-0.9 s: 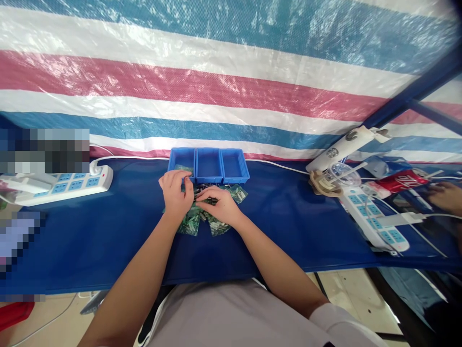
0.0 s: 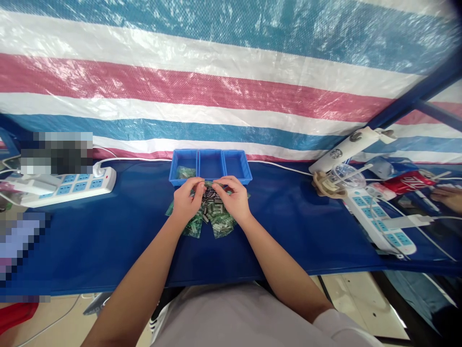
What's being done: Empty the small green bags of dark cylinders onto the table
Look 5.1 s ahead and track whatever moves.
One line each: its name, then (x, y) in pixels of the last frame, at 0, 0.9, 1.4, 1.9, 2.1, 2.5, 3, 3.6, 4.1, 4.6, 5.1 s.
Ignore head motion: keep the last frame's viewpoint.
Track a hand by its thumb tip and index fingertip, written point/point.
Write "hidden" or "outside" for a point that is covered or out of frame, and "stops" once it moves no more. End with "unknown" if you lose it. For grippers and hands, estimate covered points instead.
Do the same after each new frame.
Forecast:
right hand: (214, 185)/(213, 183) (218, 182)/(222, 177) (219, 183)/(217, 181) (218, 184)/(218, 183) (217, 184)/(222, 183) (219, 182)/(220, 181) (225, 181)/(220, 178) (219, 182)/(220, 180) (222, 182)/(228, 171) (218, 184)/(218, 180) (223, 187)/(216, 182)

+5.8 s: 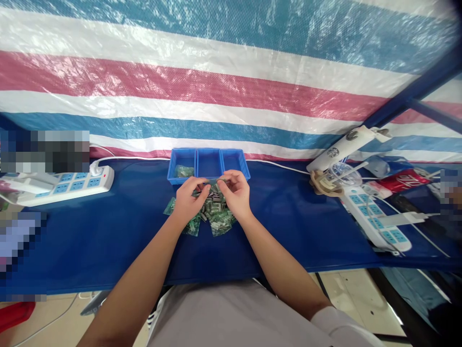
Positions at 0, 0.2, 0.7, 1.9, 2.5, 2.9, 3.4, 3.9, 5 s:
right hand: (220, 181)/(225, 175) (218, 182)/(222, 176) (215, 184)/(218, 177) (223, 188)/(216, 182) stops

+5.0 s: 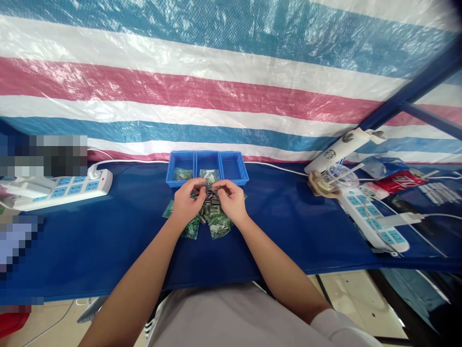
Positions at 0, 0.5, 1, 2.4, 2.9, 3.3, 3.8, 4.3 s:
small green plastic bag: (209, 178) (209, 179) (209, 179) (206, 180) (199, 178) (196, 179) (197, 180) (199, 185)
left hand: (203, 188)/(205, 181) (203, 189)/(205, 181) (204, 189)/(204, 181) (202, 187)/(201, 179) (191, 180)/(187, 173) (190, 179)/(190, 178) (190, 178)/(190, 176) (192, 186)/(192, 177)
right hand: (220, 190)/(213, 187) (220, 190)/(212, 187) (219, 190)/(212, 187) (209, 195)/(203, 184) (207, 198)/(199, 197) (207, 203)/(197, 203) stops

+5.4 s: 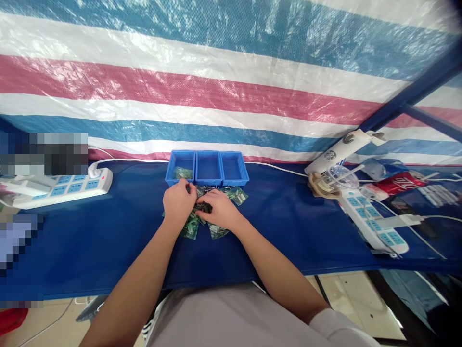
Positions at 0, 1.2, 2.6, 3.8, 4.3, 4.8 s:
small green plastic bag: hidden (195, 213) (210, 194) (206, 182) stops
left hand: (190, 185)/(188, 188) (190, 187)/(187, 189) (208, 193)/(208, 195) (200, 186)/(200, 183) (199, 185)/(196, 181) (199, 183)/(199, 176)
right hand: (196, 213)/(195, 207) (203, 209)/(196, 209) (212, 188)/(211, 186) (214, 184)/(212, 182) (214, 186)/(218, 185) (213, 185)/(212, 185)

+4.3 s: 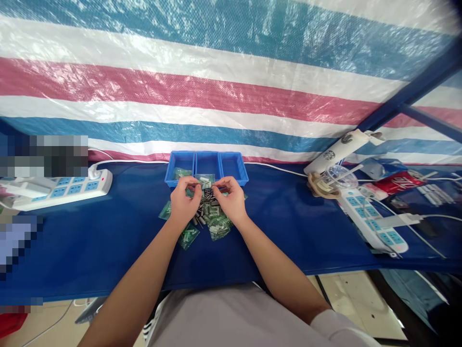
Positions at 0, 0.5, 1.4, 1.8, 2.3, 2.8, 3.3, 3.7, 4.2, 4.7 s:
small green plastic bag: (206, 181) (205, 183) (207, 186) (206, 184) (205, 178) (209, 185) (207, 181) (199, 173) (184, 174) (183, 175)
left hand: (199, 186)/(196, 181) (199, 184)/(198, 177) (202, 186)/(196, 175) (200, 183)/(199, 178) (201, 185)/(199, 182) (206, 189)/(206, 181) (201, 186)/(202, 182) (195, 182)/(195, 181) (180, 178)/(182, 174) (178, 179)/(180, 182)
right hand: (213, 187)/(217, 185) (213, 186)/(211, 186) (214, 185)/(218, 181) (213, 186)/(210, 183) (215, 188)/(209, 184) (215, 185)/(219, 179) (214, 185)/(213, 182) (211, 191)/(206, 188) (209, 194)/(202, 193) (204, 200)/(195, 200)

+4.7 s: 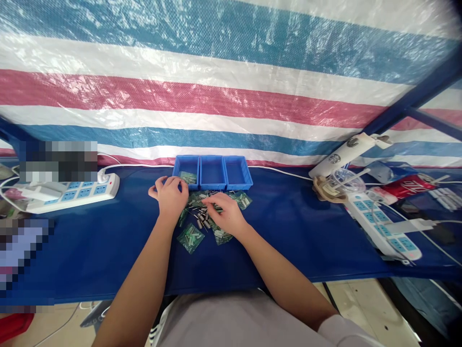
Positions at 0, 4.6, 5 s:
right hand: (209, 204)/(200, 204) (208, 206)/(203, 198) (215, 198)/(212, 197)

